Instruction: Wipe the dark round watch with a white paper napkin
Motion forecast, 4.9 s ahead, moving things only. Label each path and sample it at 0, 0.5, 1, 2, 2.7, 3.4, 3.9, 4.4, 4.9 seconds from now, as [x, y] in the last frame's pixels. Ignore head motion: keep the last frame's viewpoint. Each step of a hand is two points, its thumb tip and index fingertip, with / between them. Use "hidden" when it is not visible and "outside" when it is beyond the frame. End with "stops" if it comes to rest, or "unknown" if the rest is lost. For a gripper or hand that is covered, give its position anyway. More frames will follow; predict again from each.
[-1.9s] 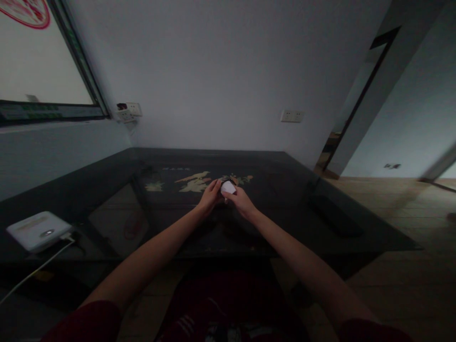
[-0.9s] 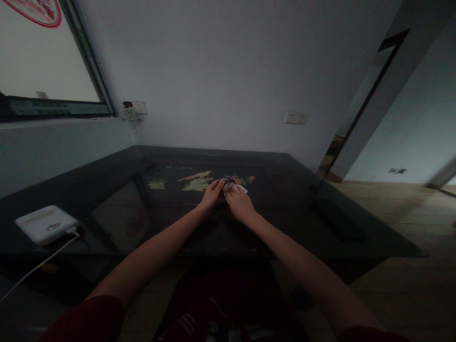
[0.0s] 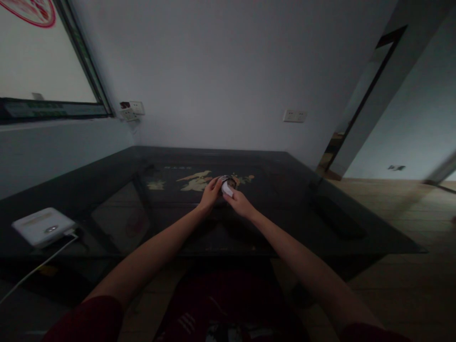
right hand: [223, 195]/[219, 193] [228, 196]/[224, 189] [225, 198]/[221, 197] [226, 200]/[223, 192] [222, 188]/[221, 190] [222, 204]/[222, 196] [226, 201]/[224, 195] [223, 190]/[223, 187] [223, 202]/[221, 197]

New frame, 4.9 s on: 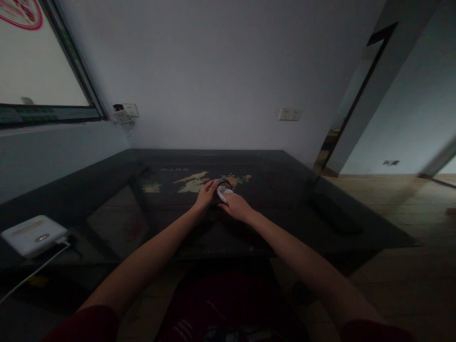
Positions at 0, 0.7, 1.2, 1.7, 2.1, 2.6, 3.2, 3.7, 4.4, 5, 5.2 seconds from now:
right hand: [220, 203]/[218, 198] [223, 202]/[220, 198] [222, 189]/[219, 184] [224, 200]/[220, 198] [225, 198]/[220, 192] [218, 195]/[216, 193] [220, 208]/[218, 199] [224, 201]/[221, 196] [220, 193]/[218, 189] [224, 198]/[218, 190] [221, 202]/[218, 194]

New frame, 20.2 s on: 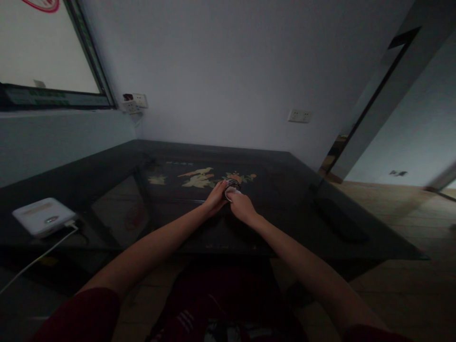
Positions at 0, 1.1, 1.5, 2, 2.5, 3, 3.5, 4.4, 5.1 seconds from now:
right hand: [232, 200]/[226, 200] [229, 199]/[226, 195] [230, 198]/[224, 197] [231, 199]/[224, 199] [230, 199]/[226, 197] [230, 195]/[226, 193] [227, 199]/[222, 194] [227, 191]/[228, 185] [229, 198]/[226, 191]

